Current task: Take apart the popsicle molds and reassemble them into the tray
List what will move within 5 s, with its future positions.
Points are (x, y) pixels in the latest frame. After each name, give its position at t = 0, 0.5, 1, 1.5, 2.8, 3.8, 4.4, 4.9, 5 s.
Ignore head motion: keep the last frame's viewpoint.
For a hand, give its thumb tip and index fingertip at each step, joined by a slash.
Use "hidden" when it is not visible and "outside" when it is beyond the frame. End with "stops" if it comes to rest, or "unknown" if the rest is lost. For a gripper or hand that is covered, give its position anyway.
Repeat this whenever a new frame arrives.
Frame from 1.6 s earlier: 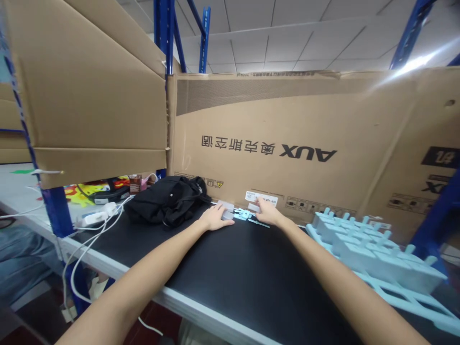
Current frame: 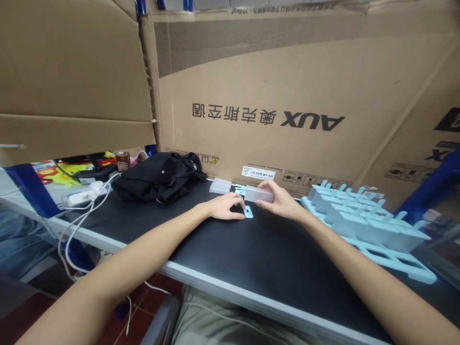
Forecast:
translucent popsicle mold cup: (257, 196) (258, 199) (245, 201) (248, 199) (239, 198) outside (429, 258) stops
light blue slotted mold lid: (248, 212) (247, 213) (244, 213) (242, 207) (240, 188) outside (440, 247) stops
light blue popsicle stick: hidden hidden hidden hidden (246, 175) outside (458, 241) (448, 240) (446, 240)
left hand: (244, 218)/(245, 209) (242, 217)/(243, 206) (241, 218)/(240, 202) (241, 207)/(240, 194) (241, 205)/(242, 190) (223, 194)/(218, 186) (225, 196)/(220, 188) stops
right hand: (259, 201)/(260, 190) (261, 200)/(256, 185) (249, 206)/(243, 189) (255, 199)/(251, 187) (244, 178)/(247, 176) (449, 258)/outside (407, 251)/(438, 246) (389, 226)/(423, 205) (320, 209)/(321, 196)

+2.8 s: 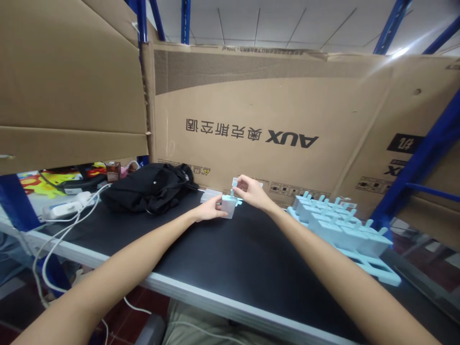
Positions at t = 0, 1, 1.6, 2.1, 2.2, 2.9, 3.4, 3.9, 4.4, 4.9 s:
translucent popsicle mold cup: (228, 208) (417, 265) (393, 261) (389, 258) stops
translucent popsicle mold cup: (211, 196) (211, 196) (211, 196) (211, 196) (211, 196) (220, 202) (222, 197) (237, 193) (251, 206) (249, 213)
light blue slotted mold lid: (229, 198) (437, 256) (400, 250) (396, 250) stops
light blue popsicle stick: (234, 186) (453, 252) (411, 244) (403, 243) stops
left hand: (230, 215)/(232, 200) (214, 205)/(209, 197) (215, 207)/(211, 198) (214, 205)/(213, 196) (213, 204)/(212, 196) (218, 210)/(218, 198) (225, 208)/(221, 196) (240, 209)/(238, 194) (240, 219)/(244, 209) (243, 224)/(245, 212)
right hand: (233, 189)/(235, 187) (406, 259)/(446, 252) (375, 255)/(399, 249) (355, 232)/(379, 213) (299, 218)/(300, 205) (245, 216)/(244, 212) (245, 215)/(249, 215) (238, 196)/(239, 188) (255, 205)/(249, 195) (251, 217)/(245, 198)

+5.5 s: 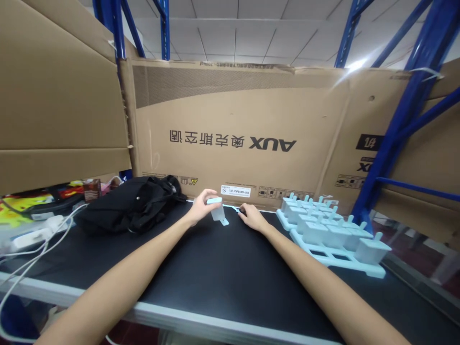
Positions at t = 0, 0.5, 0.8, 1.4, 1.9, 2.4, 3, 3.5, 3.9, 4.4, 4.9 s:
translucent popsicle mold cup: (217, 211) (224, 218) (225, 220) (307, 229) (354, 248) (343, 248) (356, 250) stops
translucent popsicle mold cup: (201, 204) (201, 204) (201, 204) (201, 204) (201, 204) (204, 208) (206, 207) (234, 205) (238, 205) (235, 207) (227, 218)
light blue slotted mold lid: (214, 200) (226, 206) (226, 208) (313, 214) (357, 238) (342, 238) (359, 241) stops
light blue popsicle stick: (237, 209) (237, 183) (229, 197) (318, 209) hidden hidden (355, 229) stops
left hand: (221, 204)/(216, 194) (227, 220)/(225, 206) (227, 223)/(226, 209) (224, 223)/(225, 219) (202, 209)/(200, 200) (201, 211)/(198, 204) (208, 211)/(204, 203) (229, 223)/(227, 208) (225, 225)/(225, 221) (223, 232)/(224, 218) (223, 231)/(222, 216)
right hand: (240, 213)/(240, 212) (236, 196)/(234, 194) (229, 204)/(230, 202) (300, 222)/(307, 215) (344, 240)/(358, 235) (335, 240)/(344, 236) (253, 226)/(253, 216) (234, 207)/(236, 204) (239, 206)/(240, 205) (235, 209)/(240, 202) (230, 219)/(227, 203)

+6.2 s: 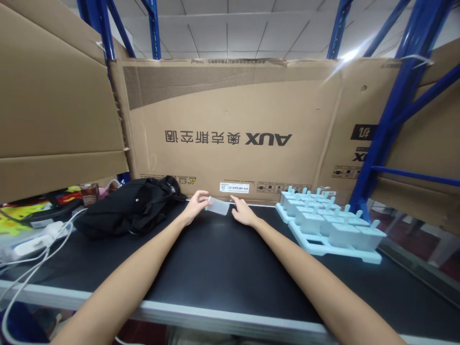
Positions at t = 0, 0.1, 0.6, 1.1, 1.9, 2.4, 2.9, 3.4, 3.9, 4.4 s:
light blue popsicle tray: (332, 246) (332, 246) (332, 246) (332, 246) (332, 246) (332, 246) (332, 246) (332, 246) (302, 243) (297, 249)
translucent popsicle mold cup: (369, 241) (369, 241) (369, 241) (369, 241) (369, 241) (369, 241) (370, 240) (371, 239) (372, 238) (348, 242)
translucent popsicle mold cup: (218, 207) (203, 204) (214, 210) (214, 210) (228, 211) (286, 219) (323, 233) (317, 232) (314, 233) (290, 237)
light blue slotted mold lid: (208, 203) (204, 194) (215, 200) (215, 200) (230, 205) (287, 208) (323, 222) (320, 222) (315, 223) (291, 228)
light blue popsicle stick: (375, 224) (375, 224) (375, 224) (375, 224) (375, 224) (375, 224) (375, 224) (373, 224) (371, 224) (347, 225)
light blue popsicle stick: (221, 202) (221, 202) (231, 211) (217, 190) (233, 200) (272, 205) (324, 213) hidden hidden hidden
left hand: (213, 201)/(208, 194) (210, 197)/(204, 190) (219, 210)/(216, 202) (220, 213)/(218, 202) (228, 225)/(227, 218) (238, 231)/(238, 228) (237, 230)/(237, 229) (237, 229)/(237, 228) (236, 229)/(237, 228) (237, 229)/(239, 223)
right hand: (232, 208)/(230, 195) (229, 208)/(225, 198) (234, 212)/(235, 210) (217, 197)/(216, 193) (223, 213)/(229, 205) (279, 221)/(283, 206) (314, 226)/(324, 213) (316, 222)/(328, 227) (309, 223)/(318, 227) (286, 232)/(294, 231)

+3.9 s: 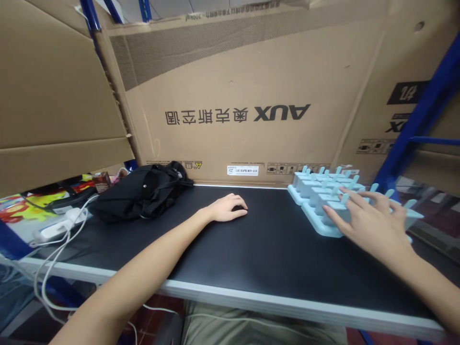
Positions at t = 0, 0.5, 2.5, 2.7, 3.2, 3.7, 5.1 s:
light blue popsicle tray: (329, 228) (322, 235) (244, 202) (253, 203) (296, 203) (300, 199) (290, 193)
light blue popsicle tray: (297, 196) (297, 196) (330, 211) (348, 236) (346, 233) (347, 228) (341, 228)
translucent popsicle mold cup: (408, 220) (378, 225) (261, 191) (271, 192) hidden hidden hidden
translucent popsicle mold cup: (335, 216) (307, 220) (230, 195) (238, 195) (293, 193) hidden hidden
translucent popsicle mold cup: hidden hidden (365, 202) (394, 221) (393, 222) (395, 220) (413, 181)
light blue slotted mold lid: hidden hidden (262, 183) (271, 184) hidden hidden hidden
light blue slotted mold lid: (336, 205) (308, 210) (229, 186) (237, 187) hidden hidden hidden
light blue slotted mold lid: hidden hidden (367, 193) (396, 210) (395, 212) (400, 210) (435, 165)
light blue popsicle stick: (410, 204) (380, 206) (263, 177) (273, 178) hidden hidden hidden
light blue popsicle stick: hidden hidden (371, 186) (403, 202) (401, 202) (404, 200) (454, 150)
left hand: (247, 213)/(247, 211) (248, 212)/(250, 206) (220, 193)/(218, 191) (229, 195)/(229, 193) (283, 195)/(282, 191) (299, 205)/(294, 197) (289, 201)/(288, 197)
right hand: (329, 205)/(339, 209) (302, 214)/(311, 213) (355, 204)/(370, 210) (376, 220)/(392, 226) (374, 224)/(397, 232) (374, 220)/(398, 230) (389, 182)/(412, 179)

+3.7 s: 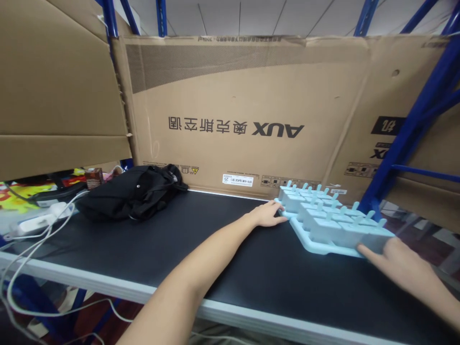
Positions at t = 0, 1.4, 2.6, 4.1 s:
light blue popsicle tray: (289, 213) (280, 206) stops
light blue popsicle tray: (329, 244) (318, 241) stops
translucent popsicle mold cup: (375, 241) (388, 205) (235, 199) (208, 193)
light blue slotted mold lid: (379, 232) (407, 192) (229, 197) (228, 197)
light blue popsicle stick: (382, 222) (421, 180) (225, 195) (220, 195)
left hand: (288, 219)/(284, 211) (279, 214)/(278, 210) (225, 193)/(225, 194) (206, 191)/(207, 190)
right hand: (357, 239)/(377, 252) (369, 204)/(389, 203) (232, 204)/(239, 194) (231, 199)/(233, 199)

